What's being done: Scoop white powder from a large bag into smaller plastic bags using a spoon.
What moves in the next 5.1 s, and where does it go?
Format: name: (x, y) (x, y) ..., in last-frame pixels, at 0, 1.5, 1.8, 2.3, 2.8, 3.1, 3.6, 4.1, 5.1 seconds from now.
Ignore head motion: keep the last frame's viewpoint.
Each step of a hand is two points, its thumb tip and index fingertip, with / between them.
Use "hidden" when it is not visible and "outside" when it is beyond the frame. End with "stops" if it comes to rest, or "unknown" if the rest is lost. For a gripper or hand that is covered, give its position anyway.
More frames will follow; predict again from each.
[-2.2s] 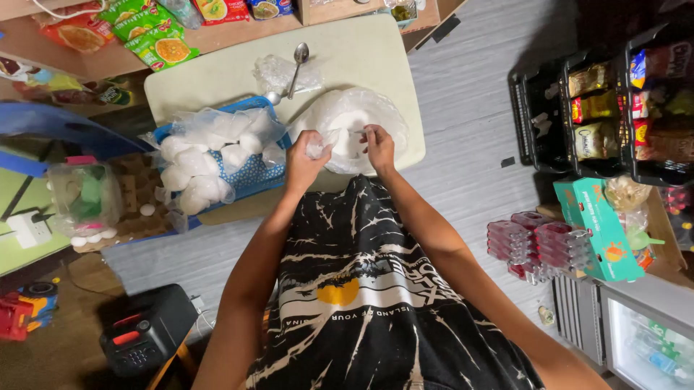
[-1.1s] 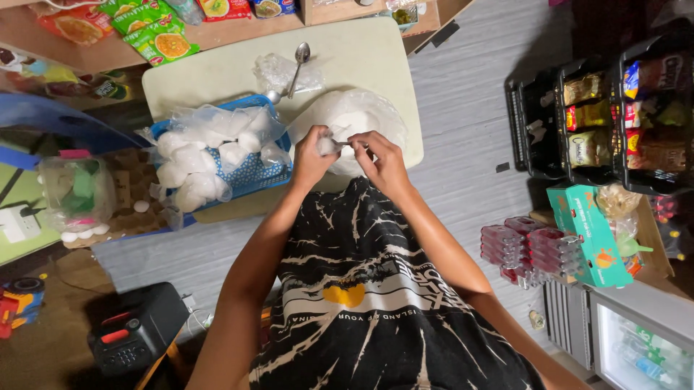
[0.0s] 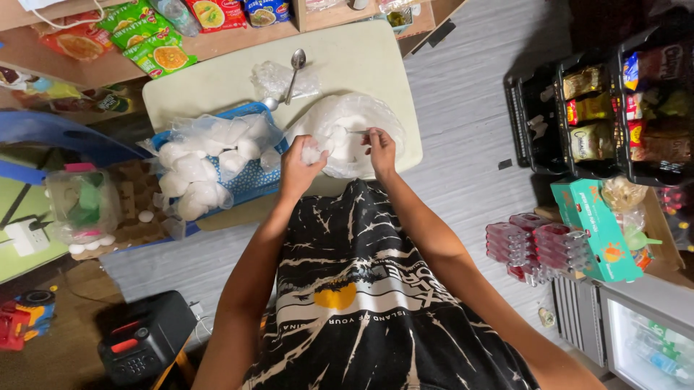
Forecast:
metal scooping spoon: (356, 132) (372, 130) (363, 138) (390, 130) (351, 146) (372, 122) (355, 136) (390, 128) (357, 144)
left hand: (327, 153)/(312, 141) (332, 150)/(319, 137) (333, 151)/(320, 137) (338, 151)/(324, 137) (339, 154)/(325, 136) (330, 149)/(316, 136) (324, 152)/(309, 139) (336, 150)/(322, 136) (328, 150)/(313, 135)
right hand: (373, 129)/(366, 129) (390, 128)/(385, 125) (379, 135)/(373, 134) (420, 125)/(411, 126) (370, 148)/(366, 144) (400, 118)/(392, 118) (367, 133)/(361, 133) (422, 119)/(412, 121) (366, 141)/(362, 140)

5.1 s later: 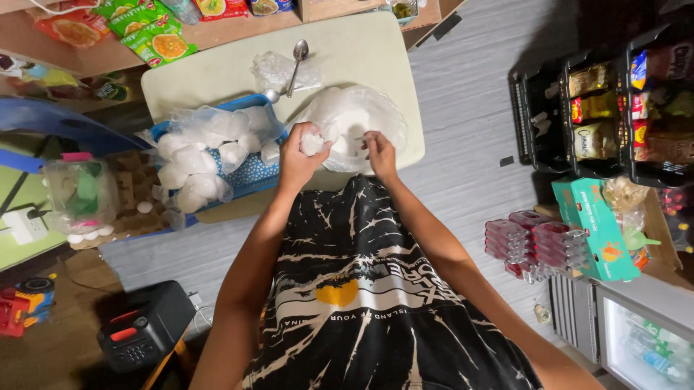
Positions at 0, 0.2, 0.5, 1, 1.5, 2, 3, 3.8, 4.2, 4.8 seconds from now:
metal scooping spoon: (359, 139) (354, 141) (377, 133) (366, 130) (380, 117) (370, 120) (394, 121) (356, 135) (372, 130) (366, 144)
small plastic bag of white powder: (311, 142) (311, 142) (314, 142) (323, 143) (316, 142) (314, 143) (323, 143) (323, 142) (313, 135) (324, 135)
left hand: (330, 145)/(315, 129) (330, 145)/(313, 127) (332, 144)/(317, 128) (341, 146)/(327, 126) (333, 145)/(318, 130) (334, 147)/(317, 129) (341, 148)/(327, 128) (341, 148)/(327, 132) (329, 135)/(321, 124) (331, 128)/(338, 126)
right hand: (369, 136)/(364, 135) (370, 136)/(364, 137) (401, 128)/(393, 129) (390, 123)/(381, 123) (420, 114)/(409, 114) (385, 120)/(380, 117) (430, 111)/(417, 114) (383, 142)/(378, 140) (392, 128)/(387, 127) (379, 155)/(380, 148)

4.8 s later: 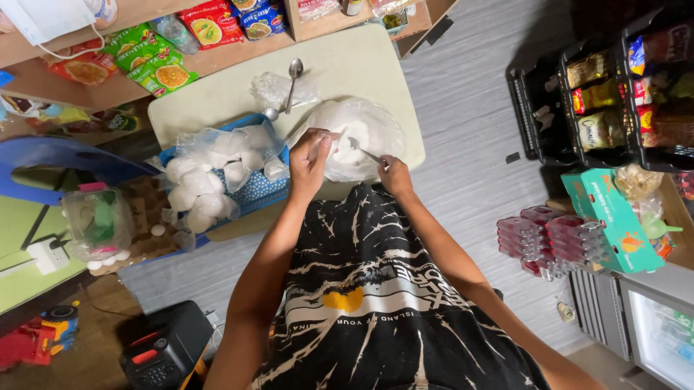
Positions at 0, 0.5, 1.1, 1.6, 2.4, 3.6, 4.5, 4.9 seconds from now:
metal scooping spoon: (367, 153) hidden hidden (325, 144) stops
small plastic bag of white powder: (323, 146) (344, 149) (322, 163) (225, 195) (198, 210) (190, 208) (181, 210) (181, 210)
small white powder packet: (235, 175) (235, 175) (235, 175) (235, 175) (235, 175) (235, 175) (235, 175) (240, 189)
left hand: (329, 139)/(336, 137) (330, 136)/(349, 124) (313, 158)/(316, 143) (221, 195)/(226, 183) (188, 214)/(191, 204) (246, 181)/(208, 174) (229, 187)/(227, 190) (228, 195)/(225, 198)
right hand: (380, 162)/(381, 156) (370, 141)/(339, 129) (342, 154)/(336, 136) (330, 145)/(328, 162) (323, 153)/(314, 158) (325, 152)/(316, 157) (274, 140)/(285, 117) (258, 159)/(260, 156)

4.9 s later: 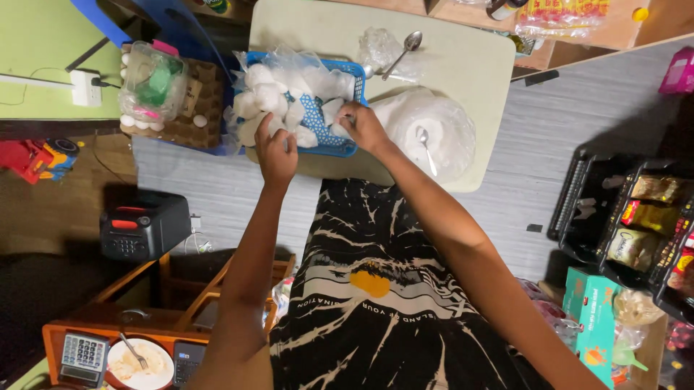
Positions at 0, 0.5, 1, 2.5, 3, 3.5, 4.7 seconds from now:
small white powder packet: (305, 136) (303, 122) (305, 122) (327, 115) (326, 114) (320, 118) hidden
small white powder packet: (339, 125) (330, 134) (341, 131) (351, 114) (342, 121) (335, 125) (340, 147)
left hand: (292, 136)/(288, 138) (297, 137)/(291, 140) (298, 144)/(291, 145) (317, 106)/(317, 107) (313, 110)/(313, 115) (307, 116)/(308, 116) (327, 119)/(329, 123)
right hand: (338, 119)/(341, 116) (333, 139)/(335, 137) (338, 150)/(343, 146) (368, 126)/(366, 119) (349, 108)/(340, 99) (334, 119)/(337, 108) (340, 188)/(332, 171)

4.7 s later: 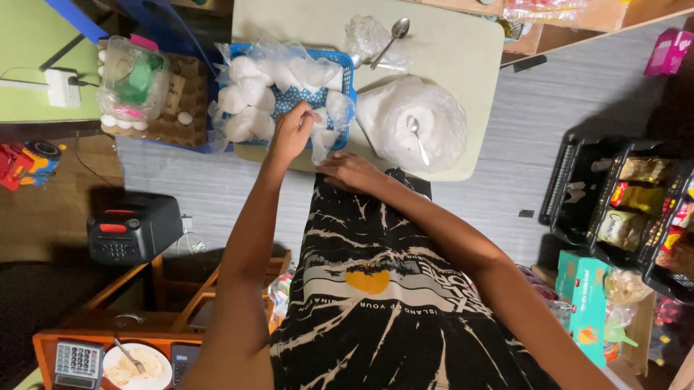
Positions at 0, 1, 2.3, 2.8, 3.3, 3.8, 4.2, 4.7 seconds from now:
small white powder packet: hidden (287, 133) (296, 117) (328, 115) hidden hidden hidden hidden
left hand: (309, 113)/(312, 117) (337, 102)/(337, 104) (286, 112)/(290, 107) (327, 100)/(323, 101) (347, 90)/(340, 96) (394, 86)/(400, 74) (403, 82)/(411, 65) (410, 76)/(416, 61)
right hand: (326, 182)/(317, 166) (331, 180)/(321, 161) (360, 152)/(357, 143) (373, 151)/(370, 142) (402, 153)/(399, 163) (422, 166)/(421, 162) (426, 163)/(425, 160) (434, 162)/(430, 158)

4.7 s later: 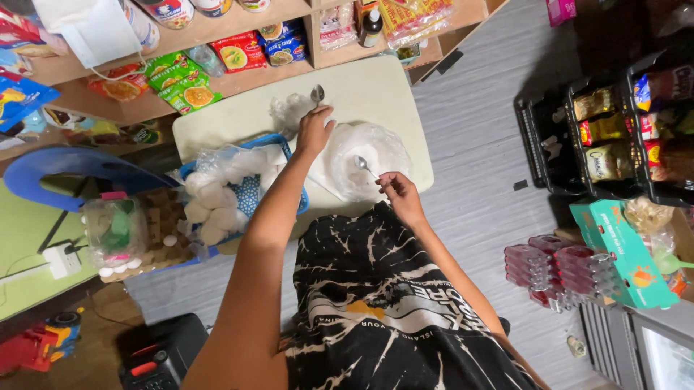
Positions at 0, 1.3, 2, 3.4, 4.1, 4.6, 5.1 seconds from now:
metal scooping spoon: (368, 168) hidden hidden (351, 162) (361, 167) stops
small empty clear plastic bag: (311, 113) (346, 165) (371, 175) (343, 184) (333, 181) (322, 176) (318, 169)
left hand: (333, 121)/(332, 108) (311, 161)/(308, 155) (368, 197)/(359, 156) (345, 190)/(340, 175) (345, 187)/(338, 172) (336, 179)/(327, 170) (341, 170)/(316, 162)
right hand: (383, 181)/(379, 179) (385, 161)/(382, 149) (390, 157)/(389, 167) (354, 202)/(356, 180) (370, 186)/(369, 183) (379, 177)/(381, 176) (377, 183)/(382, 178)

